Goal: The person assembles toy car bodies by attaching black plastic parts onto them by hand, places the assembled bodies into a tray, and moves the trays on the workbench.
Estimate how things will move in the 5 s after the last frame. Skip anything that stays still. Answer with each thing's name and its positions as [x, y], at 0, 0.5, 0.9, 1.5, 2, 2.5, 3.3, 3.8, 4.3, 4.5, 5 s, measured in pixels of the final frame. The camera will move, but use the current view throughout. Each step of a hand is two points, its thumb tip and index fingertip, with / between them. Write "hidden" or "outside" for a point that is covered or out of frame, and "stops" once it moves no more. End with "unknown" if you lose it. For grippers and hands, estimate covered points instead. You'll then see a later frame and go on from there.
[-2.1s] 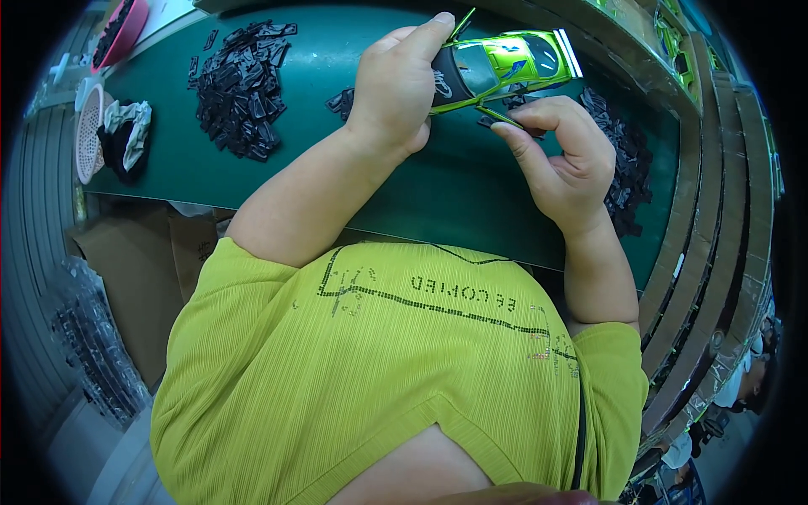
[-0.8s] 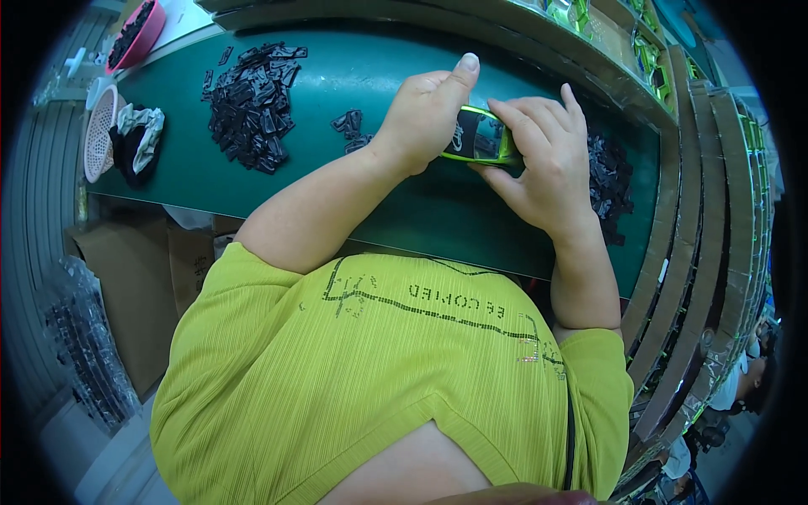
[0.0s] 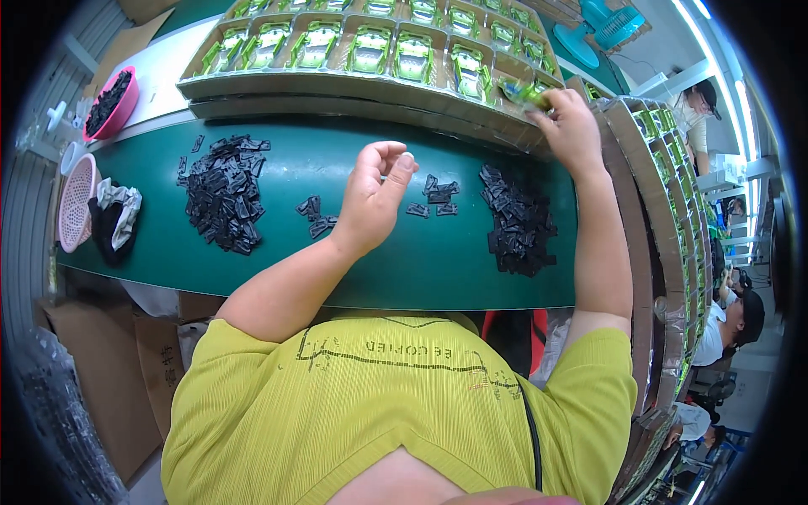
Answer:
green toy car body: [470, 73] [474, 72] [428, 214] [415, 262] [418, 262] [411, 259] [406, 257] [412, 259] [413, 264] [397, 266] [398, 284]
small black plastic part: hidden hidden hidden hidden [432, 249] [422, 246] [417, 237] hidden hidden hidden hidden
left hand: [404, 158]/[402, 145] [406, 155]/[405, 154] [397, 150]/[399, 150] [389, 239]/[396, 226] [396, 244]/[404, 235] [395, 243]/[403, 234] [405, 242]/[403, 231] [401, 234]/[403, 225] [400, 241]/[401, 235] [399, 267]/[397, 234] [392, 295]/[395, 258]
right hand: [532, 107]/[542, 97] [487, 70]/[503, 70] [469, 192]/[474, 188] [419, 208]/[418, 199] [446, 250]/[438, 232] [437, 250]/[435, 242] [429, 244]/[430, 241] [428, 242]/[437, 236] [428, 242]/[434, 240] [423, 245]/[427, 239] [351, 211]/[345, 192]

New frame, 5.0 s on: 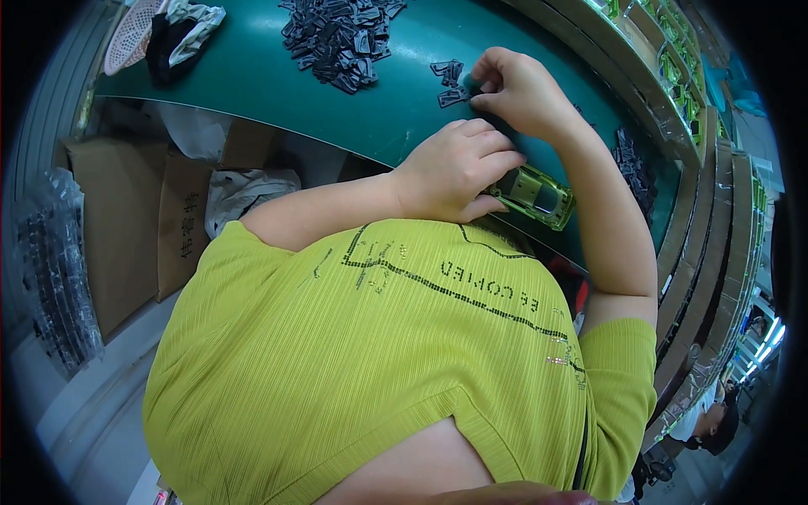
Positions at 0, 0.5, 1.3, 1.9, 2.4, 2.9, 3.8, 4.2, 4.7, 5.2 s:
green toy car body: [528, 191] [517, 170] [519, 164] [519, 162] [517, 163] [517, 156] [550, 109] [569, 127] [561, 159] [566, 168]
small black plastic part: [472, 91] [524, 170] [508, 171] [507, 168] [504, 170] hidden hidden hidden hidden hidden
left hand: [494, 201]/[520, 164] [492, 170]/[524, 140] [494, 171]/[529, 138] unknown
right hand: [480, 97]/[479, 76] [544, 176]/[541, 163] [529, 182]/[527, 174] [528, 181]/[523, 170] [530, 181]/[519, 173] [521, 185]/[528, 184] [562, 136]/[564, 111] [583, 149]/[579, 122] [577, 145]/[580, 129] [588, 135]/[591, 126]

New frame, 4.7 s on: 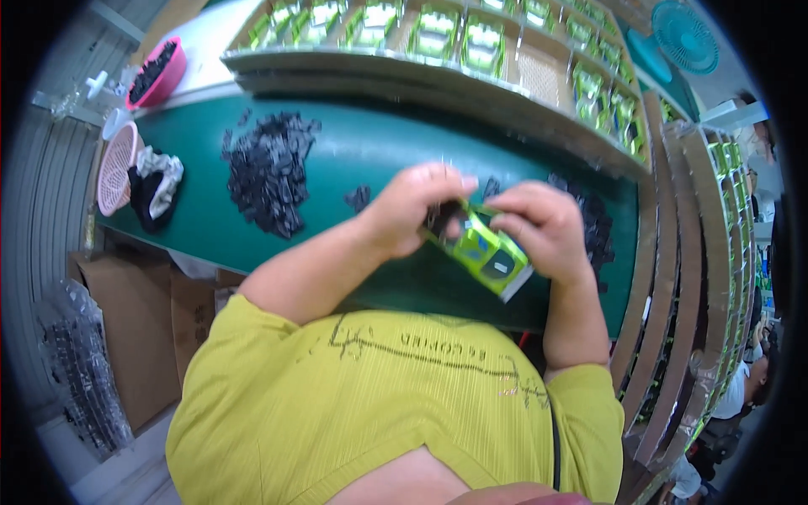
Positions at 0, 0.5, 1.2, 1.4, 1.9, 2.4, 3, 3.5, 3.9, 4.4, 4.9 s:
green toy car body: [480, 246] [485, 253] [488, 255] [482, 255] [484, 261] [482, 258] [487, 203] [478, 183] [471, 180] [475, 173] [485, 189]
left hand: [469, 175]/[469, 188] [470, 185]/[485, 203] [475, 182]/[488, 194] [472, 179]/[484, 188] [478, 187]/[488, 194] [481, 188]/[485, 190] [456, 157]/[463, 163] [446, 140]/[436, 154] [447, 135]/[429, 150] [433, 123]/[427, 143] [454, 144]/[443, 157]
right hand: [493, 226]/[492, 209] [501, 212]/[502, 202] [496, 216]/[500, 206] [504, 212]/[507, 198] [507, 218]/[513, 213] [496, 219]/[502, 211] [540, 185]/[544, 177] [479, 222]/[478, 212] [462, 230]/[468, 210] [479, 216]/[465, 209] [473, 210]/[461, 238]

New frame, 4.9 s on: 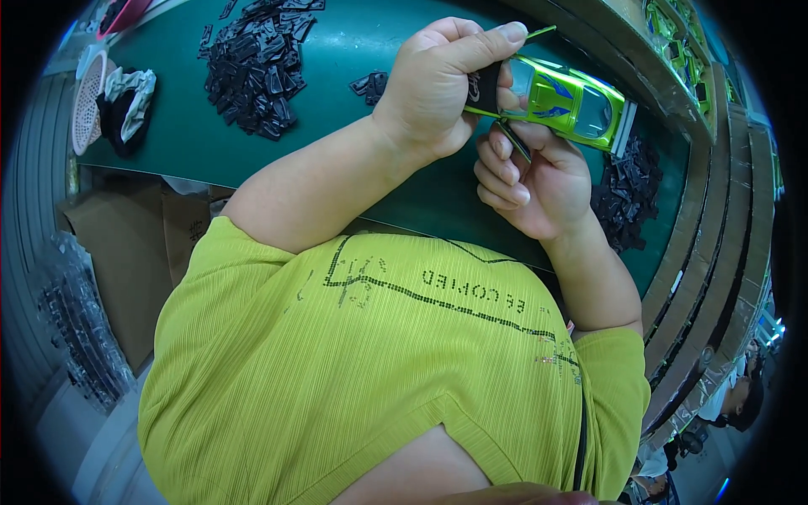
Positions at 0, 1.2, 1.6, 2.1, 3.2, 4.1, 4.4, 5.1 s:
green toy car body: [545, 95] [527, 69] [559, 92] [562, 99] [523, 122] outside hidden hidden
green toy car body: hidden hidden hidden hidden hidden outside outside [517, 203]
left hand: [510, 30]/[491, 45] [474, 14]/[475, 33] [515, 35]/[482, 53] [525, 40]/[478, 69] [533, 48]/[519, 83] [486, 2]/[495, 15] outside/[492, 20] [483, 173]/[538, 136]
right hand: [524, 119]/[506, 151] [506, 125]/[519, 105] [533, 116]/[524, 150] [529, 122]/[524, 154] [513, 139]/[540, 76] [645, 20]/[649, 12] outside [537, 177]/[550, 173]

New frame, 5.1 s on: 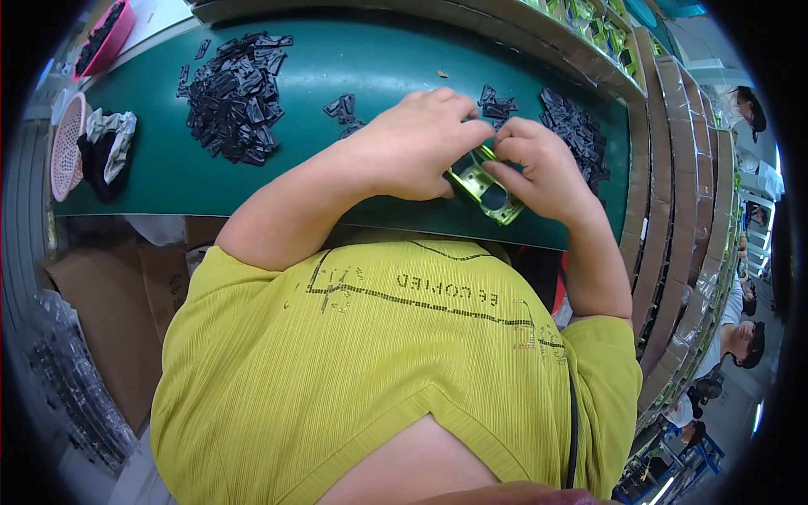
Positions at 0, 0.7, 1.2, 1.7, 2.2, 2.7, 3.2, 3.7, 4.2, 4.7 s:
green toy car body: [482, 186] [482, 183] [473, 177] [475, 179] [473, 177] [464, 175] [462, 171] [453, 165] [435, 152] [441, 151]
small black plastic part: hidden hidden [508, 121] [526, 127] [505, 152] [471, 157] [468, 153] hidden hidden hidden
left hand: [447, 170]/[488, 128] [455, 173]/[456, 147] [447, 164]/[450, 148] [444, 161]/[452, 146] [449, 161]/[457, 146] [452, 160]/[455, 145] [453, 157]/[454, 144] [448, 154]/[442, 141] [430, 138]/[429, 125] [427, 133]/[429, 122]
right hand: [495, 164]/[505, 158] [509, 135]/[513, 124] [508, 131]/[516, 117] [531, 130]/[528, 111] [517, 160]/[513, 143] [488, 164]/[489, 158] [486, 157]/[488, 153] [473, 155]/[479, 157] [454, 141]/[461, 143] [458, 127]/[462, 106]

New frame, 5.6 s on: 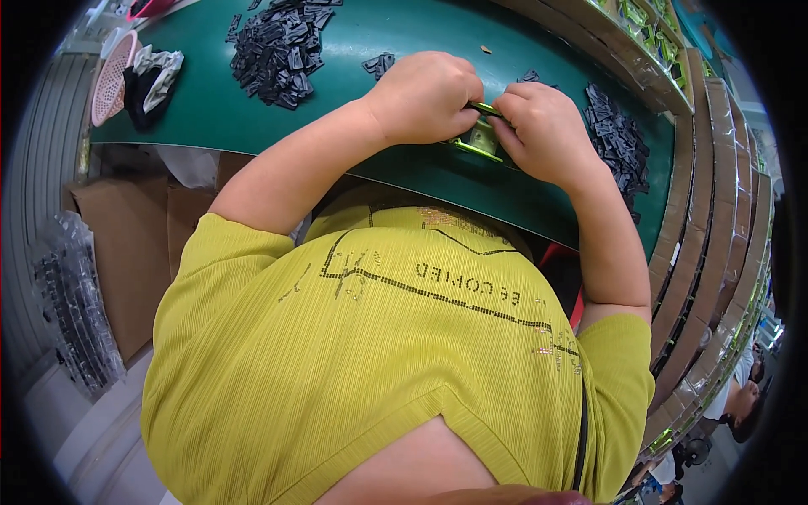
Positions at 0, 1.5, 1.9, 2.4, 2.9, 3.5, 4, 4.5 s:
small black plastic part: hidden [529, 46] [513, 134] [507, 139] [476, 152] [475, 156] [504, 141] [413, 54]
left hand: [470, 109]/[467, 102] [459, 162]/[468, 114] [457, 152]/[473, 106] [457, 156]/[471, 109] [455, 152]/[474, 109] [454, 154]/[479, 114] [465, 156]/[471, 108] [464, 168]/[470, 118]
right hand: [498, 121]/[507, 120] [528, 65]/[515, 36] [516, 148]/[503, 119] [510, 149]/[505, 128] [501, 149]/[493, 141] [498, 159]/[489, 152] [522, 142]/[517, 132] [416, 52]/[417, 43]

